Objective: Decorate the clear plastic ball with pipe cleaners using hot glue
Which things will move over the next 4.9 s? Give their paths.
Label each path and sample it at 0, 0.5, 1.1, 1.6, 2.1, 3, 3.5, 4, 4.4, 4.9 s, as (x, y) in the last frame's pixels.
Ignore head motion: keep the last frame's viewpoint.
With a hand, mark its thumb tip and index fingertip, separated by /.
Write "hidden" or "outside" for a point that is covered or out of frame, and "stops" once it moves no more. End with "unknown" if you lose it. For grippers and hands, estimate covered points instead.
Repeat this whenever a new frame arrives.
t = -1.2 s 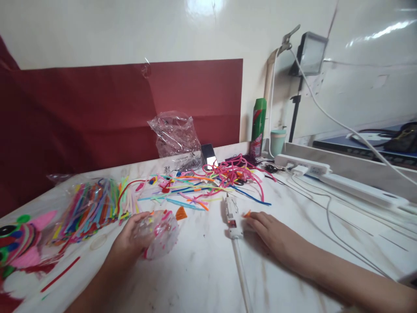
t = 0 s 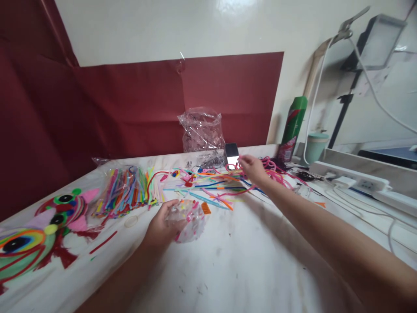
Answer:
clear plastic ball: (187, 221) (187, 219) (187, 219) (187, 221) (182, 232) (180, 226) (188, 223) stops
long pink pipe cleaner: (251, 170) (253, 131) (255, 129) (262, 204) (250, 210) (256, 215) (258, 214) (258, 214) (259, 214) (262, 218)
left hand: (196, 217)/(188, 202) (196, 216)/(189, 200) (196, 216)/(190, 200) (195, 218)/(191, 197) (205, 232)/(206, 224) (196, 227)/(187, 212) (196, 219)/(192, 199) (198, 222)/(195, 201) stops
right hand: (243, 159)/(244, 153) (277, 92)/(275, 95) (277, 88)/(274, 92) (217, 210)/(220, 218) (206, 229)/(209, 241) (218, 222)/(213, 223) (216, 213)/(216, 217) (217, 215)/(218, 220) (217, 214)/(218, 219) (225, 198)/(218, 197)

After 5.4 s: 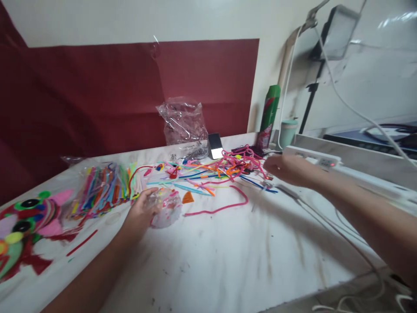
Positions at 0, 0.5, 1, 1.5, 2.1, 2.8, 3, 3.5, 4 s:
clear plastic ball: (164, 208) (164, 210) (167, 214) stops
white hot glue gun: (272, 182) (271, 181) (256, 176) (215, 219) stops
left hand: (169, 202)/(166, 189) (170, 204)/(166, 191) (174, 209)/(170, 193) (176, 210)/(171, 194) (178, 212)/(172, 194) stops
right hand: (279, 169)/(283, 175) (282, 182)/(282, 177) (260, 182)/(262, 194) (223, 227)/(224, 232) (226, 231)/(222, 233) (221, 230)/(222, 236) (225, 230)/(226, 234) stops

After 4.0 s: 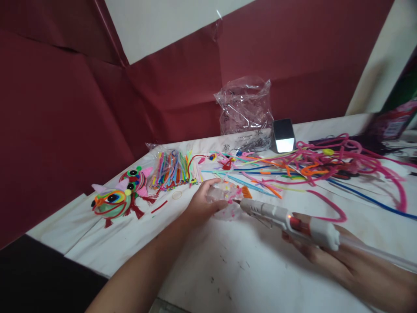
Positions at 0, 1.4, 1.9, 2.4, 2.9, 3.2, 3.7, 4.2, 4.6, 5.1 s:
clear plastic ball: (225, 201) (225, 200) (224, 196) (223, 196) (222, 198) (225, 205) (227, 211) stops
white hot glue gun: (293, 223) (294, 218) (338, 212) (376, 206) (378, 211) stops
long pink pipe cleaner: (338, 214) (338, 214) (338, 214) (338, 214) (329, 220) (286, 189) (299, 208) (307, 204) stops
left hand: (237, 200)/(229, 179) (237, 201)/(229, 180) (232, 195)/(225, 177) (231, 191)/(225, 177) (229, 192)/(224, 178) (232, 197)/(229, 182) (238, 207)/(234, 187) (240, 210)/(235, 188) (241, 211)/(236, 188) (245, 211)/(236, 189)
right hand: (304, 238)/(310, 248) (310, 235)/(300, 235) unknown

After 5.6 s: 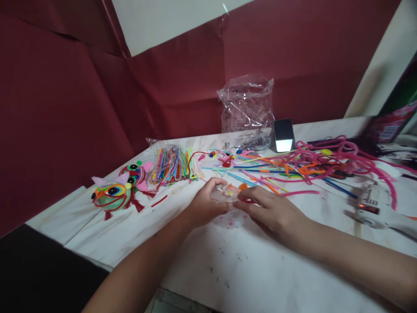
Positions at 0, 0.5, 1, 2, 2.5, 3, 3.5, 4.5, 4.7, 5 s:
long pink pipe cleaner: (302, 193) (289, 184) (289, 179) (291, 184) stops
left hand: (244, 205)/(237, 185) (242, 199)/(237, 182) (239, 195)/(236, 181) (204, 174)/(205, 182) (230, 190)/(224, 179) (238, 198)/(233, 187) stops
right hand: (261, 206)/(243, 203) (259, 203)/(243, 202) (263, 194)/(251, 192) (250, 214)/(244, 192) (249, 215)/(242, 192) (250, 216)/(241, 192) (256, 208)/(244, 202) (257, 209)/(243, 203) stops

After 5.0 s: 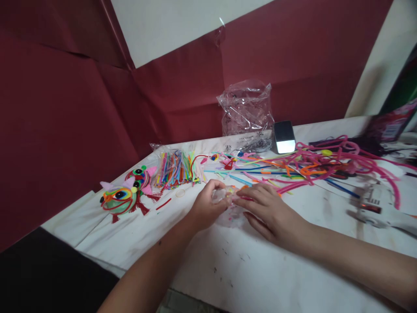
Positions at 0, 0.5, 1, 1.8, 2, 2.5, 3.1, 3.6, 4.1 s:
long pink pipe cleaner: (291, 186) (292, 186) (294, 184) (299, 198) (300, 202) (302, 205) (302, 208) (298, 201) (298, 204)
left hand: (240, 197)/(235, 189) (233, 188)/(237, 186) (234, 193)/(234, 185) (239, 202)/(232, 189) (239, 202)/(232, 189) (234, 195)/(233, 188) (236, 205)/(233, 189) stops
right hand: (257, 211)/(242, 204) (258, 208)/(242, 199) (260, 197)/(251, 190) (260, 209)/(257, 211) (260, 210)/(253, 207) (262, 207)/(257, 206) (266, 225)/(253, 224) (264, 216)/(250, 212) (261, 207)/(262, 213)

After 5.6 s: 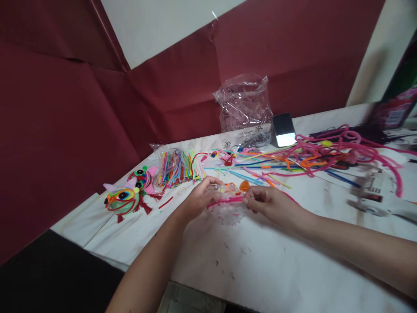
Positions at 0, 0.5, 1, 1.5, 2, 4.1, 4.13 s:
clear plastic ball: (227, 204) (227, 203) (235, 202) (241, 204) (237, 204) (224, 190) (224, 191)
white hot glue gun: (376, 196) (376, 196) (376, 196) (376, 196) (376, 196) (362, 191) (363, 192)
long pink pipe cleaner: (289, 197) (251, 194) (296, 188) (293, 196) (288, 194) (254, 167) (255, 167)
left hand: (229, 192)/(231, 184) (233, 195)/(231, 184) (234, 197)/(235, 180) (231, 194)/(236, 196) (218, 183)/(218, 195) (232, 180)/(226, 173) (232, 181)/(226, 173)
right hand: (251, 198)/(261, 206) (251, 198)/(261, 204) (261, 195)/(251, 182) (252, 205)/(248, 183) (251, 207)/(247, 183) outside outside

